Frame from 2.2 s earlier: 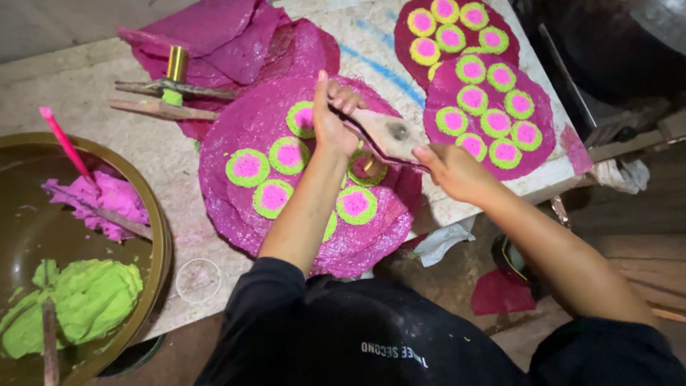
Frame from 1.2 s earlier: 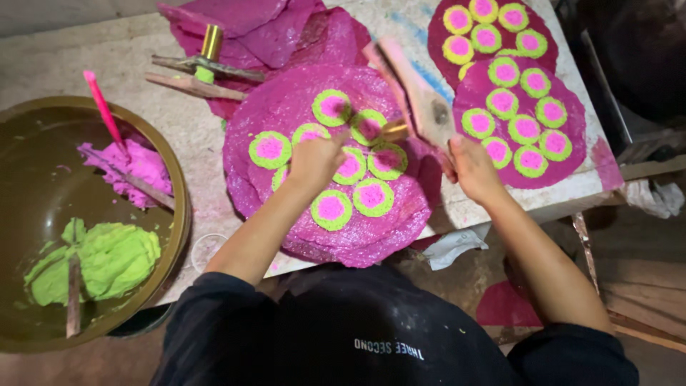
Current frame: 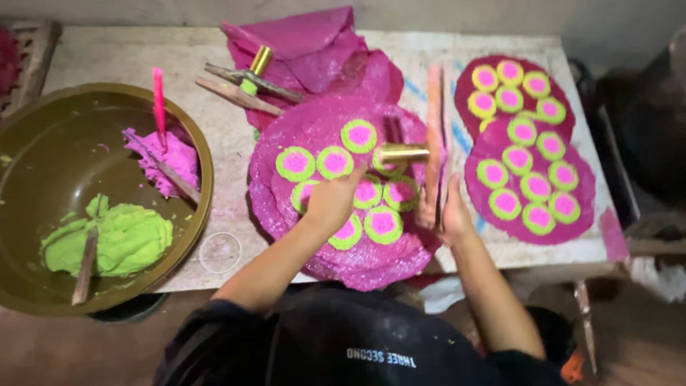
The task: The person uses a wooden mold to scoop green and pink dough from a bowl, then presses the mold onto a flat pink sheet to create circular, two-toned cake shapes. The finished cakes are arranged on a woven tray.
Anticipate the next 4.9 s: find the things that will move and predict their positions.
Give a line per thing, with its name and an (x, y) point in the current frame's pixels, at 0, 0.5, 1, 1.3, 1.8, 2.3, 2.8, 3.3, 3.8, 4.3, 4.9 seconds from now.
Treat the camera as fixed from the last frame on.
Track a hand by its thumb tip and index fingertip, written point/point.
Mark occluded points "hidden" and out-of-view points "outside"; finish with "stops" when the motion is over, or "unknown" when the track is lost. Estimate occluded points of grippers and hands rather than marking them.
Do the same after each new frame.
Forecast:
wooden press with brass nozzle, pink-stained: (431, 152) (244, 184) (52, 75) (74, 87) (99, 65) outside outside (62, 253) (19, 260) (42, 231) outside
red plastic spatula: (160, 107) (160, 107) (160, 107) (160, 107) (160, 107) (160, 107) (160, 107) (160, 107) (160, 107) (160, 107) (138, 91)
left hand: (355, 189)/(362, 158) (178, 151)/(183, 121) outside outside/(28, 57) (66, 111)/(86, 92) outside/(26, 248) outside/(24, 264) (27, 304)/(56, 283) outside/(18, 292) (25, 283)/(47, 262) outside
right hand: (455, 175)/(428, 197) (301, 188)/(287, 225) (71, 98)/(127, 96) (90, 105)/(143, 115) (120, 102)/(148, 102) outside outside/(35, 329) (44, 209)/(11, 193) outside outside (118, 122)/(123, 122)

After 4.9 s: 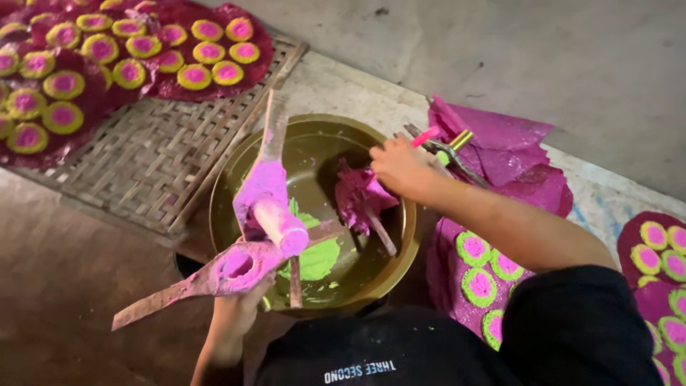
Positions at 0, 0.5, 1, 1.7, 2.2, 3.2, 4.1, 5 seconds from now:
wooden press with brass nozzle, pink-stained: (255, 236) (260, 238) (267, 269) (281, 256) (295, 255) (291, 232) (230, 254) (188, 246)
red plastic spatula: (407, 150) (402, 138) (375, 202) (323, 327) (326, 322) (351, 246) (486, 213) (428, 149)
left hand: (269, 276)/(266, 256) (278, 254)/(247, 233) (270, 272)/(239, 239) (263, 260)/(255, 227) (274, 261)/(273, 225) (271, 235)/(263, 203) (222, 242)/(200, 212) (194, 252)/(190, 234)
right hand: (386, 171)/(387, 171) (449, 179)/(439, 166) unknown

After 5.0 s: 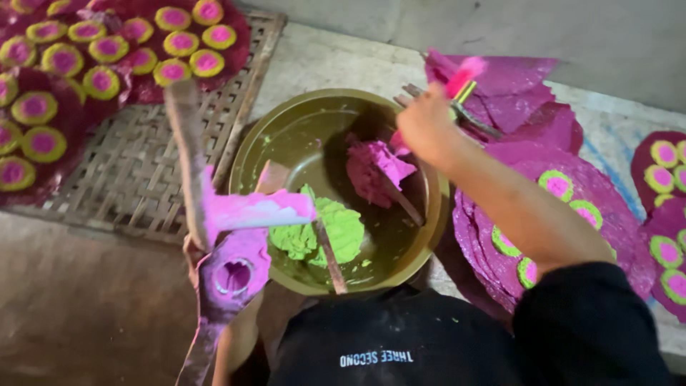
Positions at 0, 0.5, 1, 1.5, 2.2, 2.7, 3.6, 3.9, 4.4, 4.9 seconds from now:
wooden press with brass nozzle, pink-stained: (225, 241) (217, 229) (447, 258) (526, 311) (438, 302) (403, 254) (453, 236) stops
red plastic spatula: (442, 99) (440, 103) (425, 98) stops
round pink sheet with nine cakes: (547, 227) (547, 227) (547, 227) (547, 227) (547, 227) (547, 227) (581, 220) (620, 224) outside outside
left hand: (233, 245)/(224, 229) (250, 252)/(244, 242) (411, 298)/(420, 283) (518, 332)/(530, 319) (455, 318)/(454, 312) (409, 256)/(421, 261) (505, 220)/(498, 197) (533, 205)/(539, 197) outside (661, 128)/(665, 114)
right hand: (414, 133)/(418, 132) (433, 162)/(426, 138) (593, 254)/(486, 199) (601, 356)/(601, 317) (608, 229)/(611, 223) (642, 237)/(646, 233) (637, 211)/(645, 209) (655, 197)/(657, 196) outside outside

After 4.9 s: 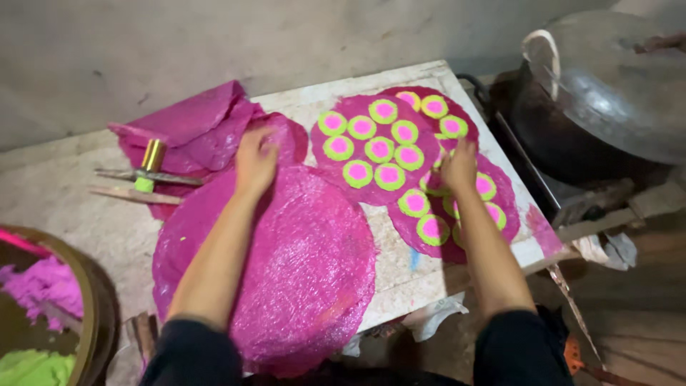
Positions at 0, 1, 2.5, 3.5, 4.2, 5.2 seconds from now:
wooden press with brass nozzle, green-stained: (145, 183) (146, 171) (252, 266) (221, 255) (279, 230) outside
round pink sheet with nine cakes: (375, 148) (387, 121) stops
thin white ring: outside outside outside outside (192, 302) (180, 263)
left hand: (274, 148)/(270, 135) (140, 375)/(110, 346) (48, 292)/(124, 248) (53, 272)/(87, 272) (147, 294)/(148, 256) outside
right hand: (446, 157)/(460, 141) (142, 217)/(132, 185) (258, 296)/(256, 310) (178, 288)/(222, 287) (265, 262)/(295, 286) outside

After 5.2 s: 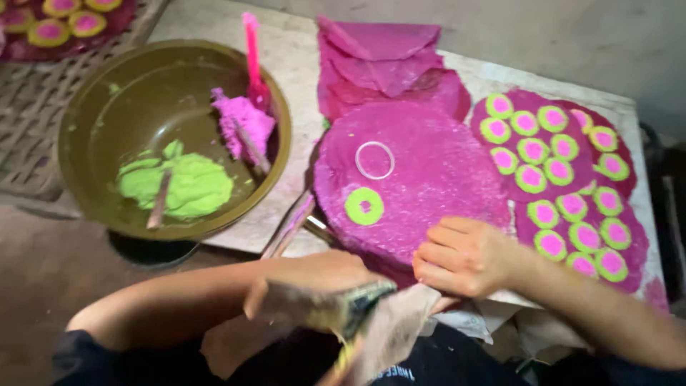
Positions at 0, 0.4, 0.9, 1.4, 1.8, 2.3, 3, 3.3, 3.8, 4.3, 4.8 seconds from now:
wooden press with brass nozzle, green-stained: (364, 320) (231, 337) (48, 145) (56, 144) (66, 148) (31, 122) (55, 120) (24, 106) (106, 163) (43, 106) (32, 92)
wooden dough paddle: (160, 197) (160, 197) (160, 197) (204, 157) (209, 165) (168, 161) (178, 189) (204, 185) (149, 164) (126, 152) (87, 128)
lump of green dough: (177, 184) (177, 184) (177, 184) (177, 184) (169, 188) (31, 180) (60, 183) (17, 174) outside stops
left hand: (365, 303)/(388, 287) (199, 316)/(221, 297) (67, 200)/(75, 186) (81, 153)/(40, 127) (85, 151)/(54, 129) (43, 142)/(2, 106) (35, 132)/outside (38, 122)/outside (110, 172)/(104, 139) (65, 126)/(41, 95) (57, 113)/(22, 77)
right hand: (424, 309)/(429, 264) (281, 339)/(300, 306) (103, 128)/(76, 101) (221, 148)/(219, 144) (211, 171)/(209, 167) (182, 169)/(166, 157) (190, 206)/(159, 184) (220, 192)/(209, 182) (136, 183)/(123, 165) (158, 176)/(158, 175) (154, 167)/(111, 130)

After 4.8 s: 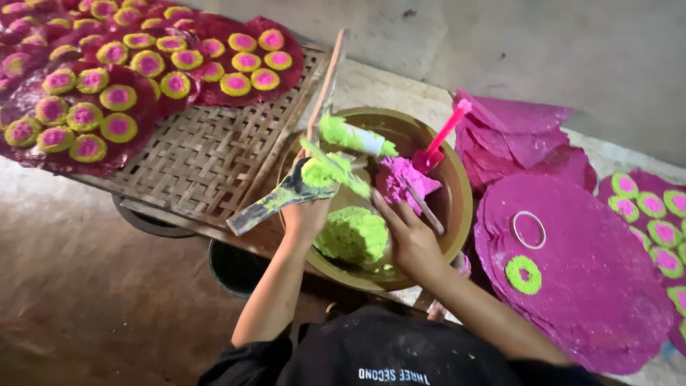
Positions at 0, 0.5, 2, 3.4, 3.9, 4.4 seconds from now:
wooden press with brass nozzle, green-stained: (322, 155) (307, 145) (344, 204) (282, 131) (578, 271) (644, 321)
wooden dough paddle: (359, 188) (362, 222) (430, 232) (378, 240) (367, 250) (367, 250)
lump of green dough: (352, 236) (343, 234) (359, 247) (334, 229) (320, 230) (320, 230)
left hand: (336, 173)/(317, 143) (321, 174)/(302, 139) (336, 216)/(339, 182) (312, 177)/(308, 156) (523, 296)/(524, 273) (651, 353)/(644, 332)
right hand: (393, 224)/(375, 191) (393, 242)/(385, 216) (402, 242)/(393, 225) (392, 247)/(388, 209) (685, 256)/outside outside

